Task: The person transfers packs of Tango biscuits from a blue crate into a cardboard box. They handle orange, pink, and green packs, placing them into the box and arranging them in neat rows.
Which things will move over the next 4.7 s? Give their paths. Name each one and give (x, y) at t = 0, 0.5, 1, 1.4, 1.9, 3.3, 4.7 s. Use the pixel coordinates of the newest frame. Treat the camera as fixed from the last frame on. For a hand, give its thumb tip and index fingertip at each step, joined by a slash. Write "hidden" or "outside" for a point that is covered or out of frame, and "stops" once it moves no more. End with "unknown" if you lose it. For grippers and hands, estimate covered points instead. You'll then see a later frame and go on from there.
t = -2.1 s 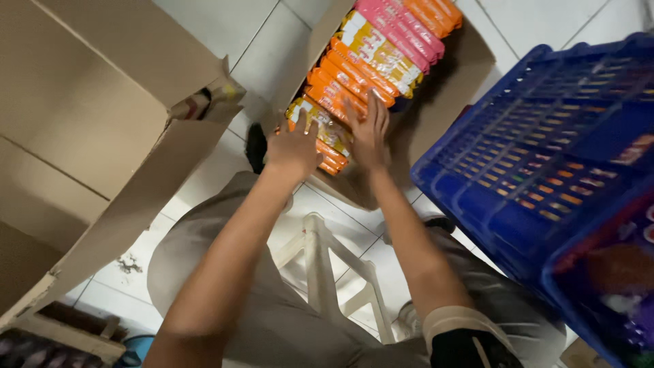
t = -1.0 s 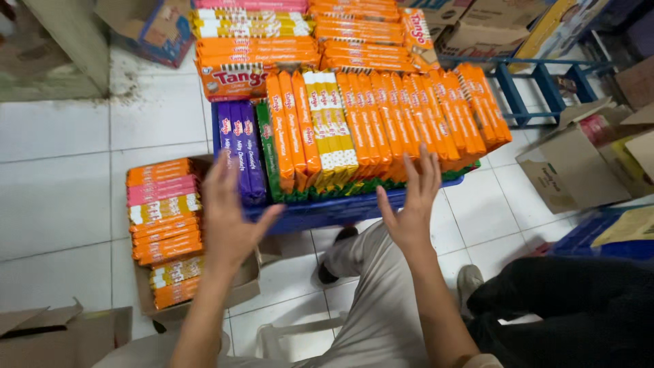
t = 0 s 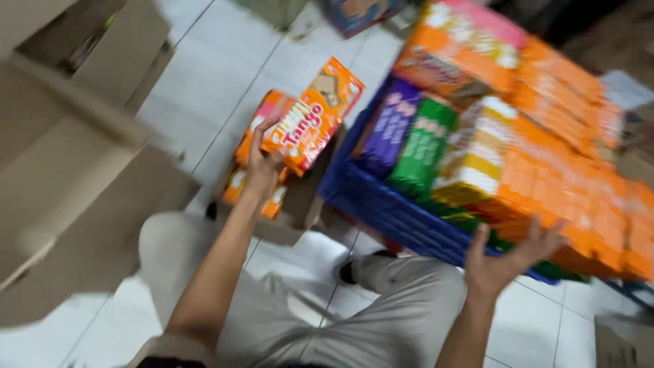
first bunch of orange Tango packs: (312, 116) (245, 155) (263, 149) stops
bunch of yellow-white Tango packs: (476, 151) (476, 151) (476, 151) (487, 153) (452, 179) (290, 137) (285, 147)
second bunch of orange Tango packs: (521, 169) (521, 169) (521, 169) (521, 169) (521, 169) (521, 169) (355, 215)
left hand: (288, 155)/(277, 126) (238, 165)/(240, 163) (249, 162)/(249, 170) (257, 146)/(238, 150) (334, 165)/(332, 161) (296, 153)/(286, 135) (336, 232)/(350, 218)
right hand: (486, 229)/(539, 223) (466, 230)/(518, 231) (467, 215)/(518, 190) (450, 182)/(492, 179) (438, 218)/(489, 208) (481, 225)/(513, 224) (363, 257)/(387, 238)

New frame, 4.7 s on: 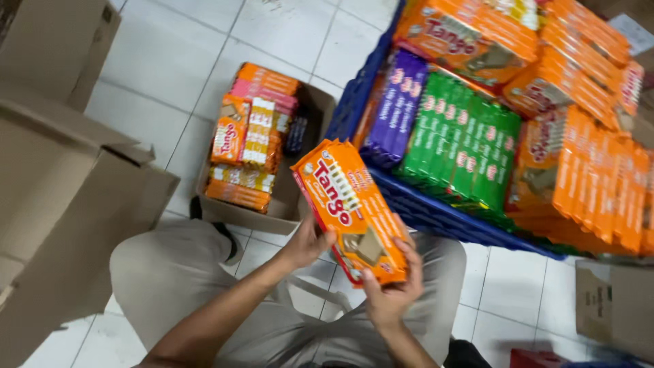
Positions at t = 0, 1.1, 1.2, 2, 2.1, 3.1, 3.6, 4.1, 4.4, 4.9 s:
second bunch of orange Tango packs: (350, 213) (230, 131) (232, 129) (235, 124) stops
third bunch of orange Tango packs: (557, 169) (557, 169) (557, 169) (557, 169) (557, 169) (429, 203) (272, 178) (302, 145) (304, 135) (307, 125)
left hand: (334, 239)/(346, 216) (223, 131)/(224, 135) (224, 135)/(224, 133) (245, 117)/(232, 102) (250, 119)/(238, 103) (319, 200)/(322, 165) (262, 154)/(265, 153) (253, 156)/(248, 129) (255, 158)/(247, 127) (265, 162)/(251, 122)
right hand: (369, 274)/(393, 248) (441, 252)/(459, 235) (450, 250)/(469, 235) (525, 215)/(596, 210) (520, 210)/(585, 205) (451, 268)/(484, 241) (274, 211)/(301, 171) (287, 166)/(301, 148) (291, 152)/(308, 134) (306, 127)/(307, 116)

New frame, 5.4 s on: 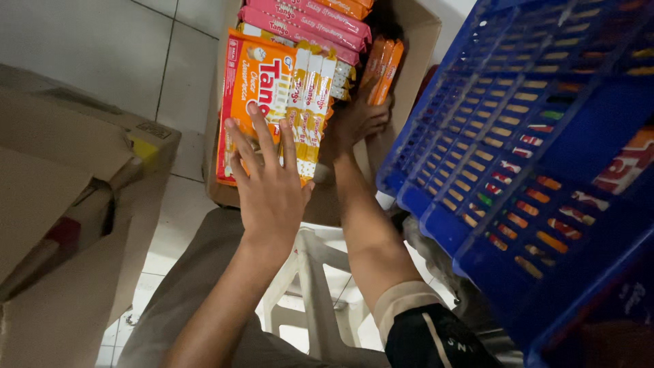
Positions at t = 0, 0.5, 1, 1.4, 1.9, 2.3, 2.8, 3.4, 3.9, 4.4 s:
third bunch of orange Tango packs: (382, 72) (374, 95) (372, 93) (377, 70) (371, 95) stops
small cardboard box of biscuits: (319, 102) (319, 102) (319, 102) (319, 102) (319, 102) (314, 111) (313, 114) (317, 111) (306, 119) (294, 122)
left hand: (310, 188)/(286, 123) (310, 187)/(286, 122) (309, 191)/(283, 125) (311, 189)/(287, 119) (319, 183)/(287, 119) (293, 183)/(284, 127) (282, 192)/(218, 108) (228, 180)/(220, 179) (213, 197)/(206, 195) (176, 228)/(171, 224)
right hand: (365, 99)/(385, 81) (343, 115)/(376, 106) (355, 102)/(377, 92) (368, 92)/(377, 75) (354, 217)/(365, 199) (348, 230)/(354, 194) (354, 233)/(357, 210) (355, 214)/(358, 198) (346, 223)/(348, 197) (322, 236)/(338, 218)

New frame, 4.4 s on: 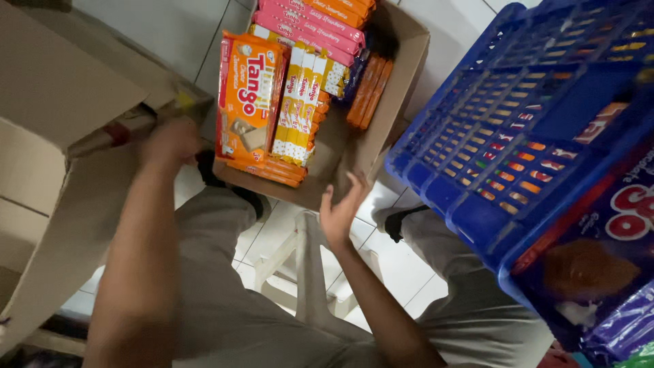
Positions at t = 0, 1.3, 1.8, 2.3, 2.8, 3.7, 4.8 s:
bunch of yellow-white Tango packs: (300, 104) (300, 104) (300, 104) (311, 96) (350, 149) (345, 134) (334, 121)
third bunch of orange Tango packs: (369, 92) (378, 66) (372, 66) stops
left hand: (199, 167)/(196, 163) (269, 108)/(223, 57) (273, 107)/(225, 57) (277, 108)/(220, 54) (305, 104)/(278, 42) (349, 121)/(317, 80) (277, 119)/(222, 54)
right hand: (332, 191)/(350, 176) (369, 83)/(366, 97) (345, 120)/(346, 118) (299, 127)/(332, 97) (366, 180)/(350, 167) (417, 183)/(384, 153) (316, 135)/(353, 125)

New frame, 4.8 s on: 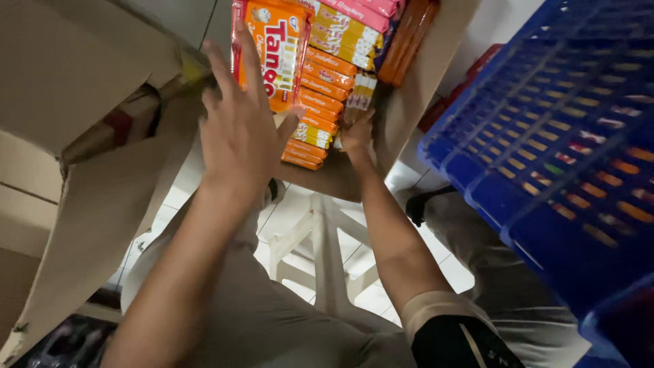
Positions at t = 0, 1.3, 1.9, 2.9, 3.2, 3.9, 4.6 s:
second bunch of orange Tango packs: (274, 51) (352, 192) (352, 163) (355, 197) (350, 201) (377, 118) (376, 100)
left hand: (304, 114)/(240, 37) (302, 194)/(364, 128) (300, 165)/(309, 84) (309, 219)/(335, 171) (318, 225)/(352, 177) (321, 165)/(313, 111) (323, 163)/(315, 110)
right hand: (338, 117)/(380, 105) (375, 202)/(408, 161) (353, 179)/(358, 165) (374, 238)/(384, 224) (341, 234)/(351, 190) (364, 135)/(399, 121) (360, 99)/(394, 92)

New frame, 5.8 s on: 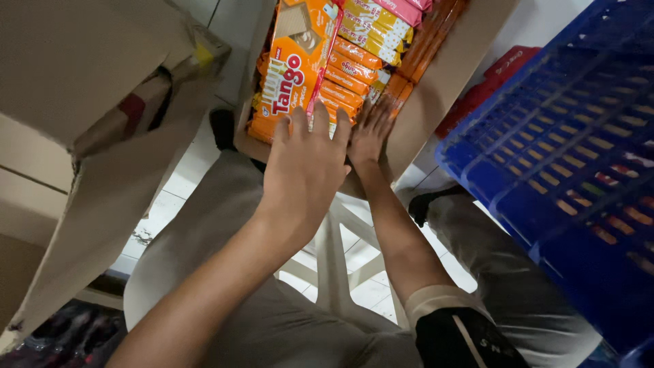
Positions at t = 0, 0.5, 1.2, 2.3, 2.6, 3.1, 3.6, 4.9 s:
first bunch of orange Tango packs: (296, 59) (296, 59) (321, 44) (349, 171) (345, 166) (349, 162) (351, 169) (351, 169)
left hand: (343, 174)/(341, 120) (334, 148)/(314, 90) (336, 118)/(295, 24) (324, 169)/(335, 113) (332, 181)/(330, 110) (325, 166)/(315, 98) (303, 132)/(272, 67) (513, 282)/(568, 238)
right hand: (351, 131)/(371, 102) (358, 118)/(374, 92) (388, 159)/(395, 144) (350, 189)/(346, 160) (341, 186)/(338, 151) (340, 183)/(358, 150) (339, 102)/(354, 116) outside

